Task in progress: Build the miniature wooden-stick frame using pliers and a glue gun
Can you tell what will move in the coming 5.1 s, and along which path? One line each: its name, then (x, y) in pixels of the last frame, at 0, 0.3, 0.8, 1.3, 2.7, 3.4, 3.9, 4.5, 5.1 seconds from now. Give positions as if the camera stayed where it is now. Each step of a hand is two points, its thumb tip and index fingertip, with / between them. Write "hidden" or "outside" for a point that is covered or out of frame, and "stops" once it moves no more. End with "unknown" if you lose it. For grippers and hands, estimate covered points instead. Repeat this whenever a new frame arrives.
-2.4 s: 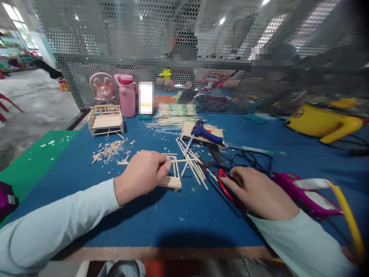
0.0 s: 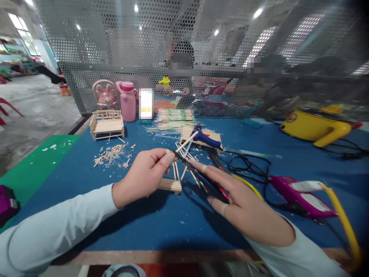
blue-handled pliers: (201, 175) (199, 177) (218, 170) (205, 174) (201, 167) stops
partly slatted wooden-stick frame: (170, 178) (170, 178) (170, 178) (170, 178) (156, 169) (157, 164) stops
thin wooden stick: (171, 155) (171, 159) (151, 193) hidden (157, 175) (157, 173) (157, 173) (156, 172) (167, 172)
left hand: (174, 154)/(166, 171) (182, 160)/(168, 176) (174, 156)/(169, 175) (165, 168)/(179, 146) (138, 168)/(135, 165) (142, 165)/(137, 165) (136, 186)/(130, 181) (136, 186)/(137, 175) (155, 187)/(164, 175)
right hand: (208, 194)/(190, 162) (210, 194)/(188, 161) (224, 190)/(210, 161) (197, 181)/(200, 160) (176, 176)/(173, 179) (179, 177)/(171, 171) (180, 180)/(171, 163) (178, 178)/(168, 166) (177, 176)/(169, 173)

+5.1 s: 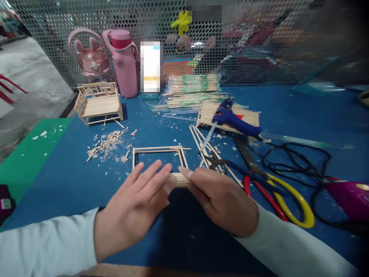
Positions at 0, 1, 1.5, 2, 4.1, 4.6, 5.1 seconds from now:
blue glue gun: (235, 122) (235, 122) (235, 122) (229, 120) hidden hidden (175, 157)
thin wooden stick: (176, 175) (178, 175) (178, 175) (178, 174) (153, 209) (153, 209) (153, 205)
left hand: (158, 197)/(171, 181) (164, 190)/(174, 178) (163, 189)/(173, 179) (165, 189)/(175, 179) (139, 206)/(152, 199) (139, 207)/(153, 199) (144, 201)/(153, 195)

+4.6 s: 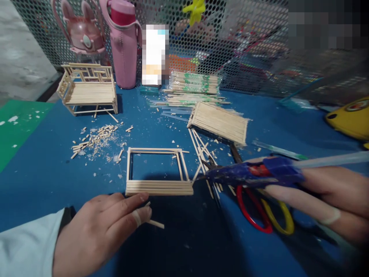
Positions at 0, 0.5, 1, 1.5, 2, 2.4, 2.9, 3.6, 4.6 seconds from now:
blue glue gun: hidden (171, 161) (167, 161) (174, 162) (171, 163) (171, 164) (251, 115) (233, 123) (232, 125)
thin wooden stick: (150, 222) (151, 216) (151, 215) (152, 215) (152, 215) (151, 215) (160, 198) (172, 178) (160, 176)
left hand: (133, 220)/(149, 209) (139, 212)/(149, 203) (139, 212)/(149, 204) (137, 214)/(149, 203) (135, 212)/(149, 204) (135, 212)/(149, 204) (144, 206)/(157, 192) (160, 178)/(166, 189) (131, 197)/(125, 174)

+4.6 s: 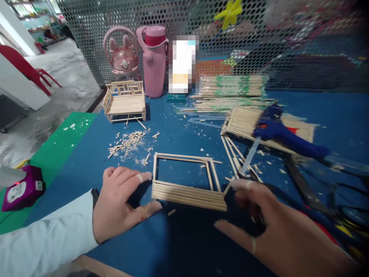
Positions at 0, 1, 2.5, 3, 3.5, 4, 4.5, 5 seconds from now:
thin wooden stick: (187, 186) (186, 189) (176, 187) (179, 191) (209, 222) (209, 222) hidden hidden
thin wooden stick: hidden hidden hidden hidden hidden (241, 169) (220, 168) (233, 152)
left hand: (157, 202)/(152, 179) (154, 199)/(155, 184) (156, 200)/(158, 174) (156, 196)/(159, 180) (177, 206)/(188, 194) (153, 161)/(150, 148) (163, 175)/(161, 158) (162, 176)/(160, 156)
right hand: (217, 214)/(230, 185) (225, 207)/(221, 198) (201, 202)/(189, 187) (190, 206)/(190, 179) (272, 190)/(289, 203) (246, 197)/(246, 189) (243, 194)/(243, 197) (280, 182)/(272, 187)

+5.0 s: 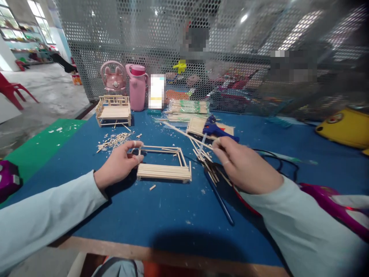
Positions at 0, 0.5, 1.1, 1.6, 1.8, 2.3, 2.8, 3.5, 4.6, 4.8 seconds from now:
partly slatted wooden-stick frame: (163, 163) (165, 161) (163, 153) (162, 155) (161, 154) (164, 154) (164, 154) (165, 160) stops
thin wooden stick: (189, 136) (188, 144) (179, 146) (175, 153) (174, 153) (178, 155) (177, 154) (178, 146) (176, 149) (173, 151)
left hand: (145, 157)/(144, 146) (144, 156)/(144, 145) (145, 154)/(136, 138) (145, 159)/(141, 147) (145, 159)/(141, 147) (139, 159)/(141, 164) (140, 162)/(142, 165) (143, 160)/(132, 170) (142, 142)/(141, 132) (157, 144)/(159, 147)
right hand: (212, 148)/(211, 154) (190, 164)/(193, 170) (183, 163)/(184, 164) (183, 167)/(177, 168) (183, 166)/(177, 167) (182, 166)/(177, 167) (182, 166)/(177, 168) (184, 164)/(183, 175) (190, 161)/(200, 173) (188, 162)/(206, 174)

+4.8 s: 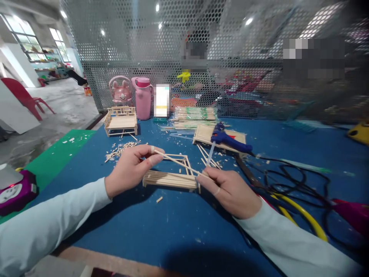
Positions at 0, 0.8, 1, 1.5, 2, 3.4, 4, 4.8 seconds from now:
thin wooden stick: (179, 163) (172, 172) stops
left hand: (161, 156)/(164, 158) (145, 162)/(144, 154) (146, 165)/(145, 157) (146, 168)/(145, 158) (145, 168)/(145, 159) (146, 168)/(146, 160) (147, 171)/(146, 162) (145, 173)/(145, 159)
right hand: (195, 174)/(215, 189) (198, 176)/(197, 179) (198, 176)/(195, 179) (202, 178)/(200, 174) (197, 175)/(197, 182) stops

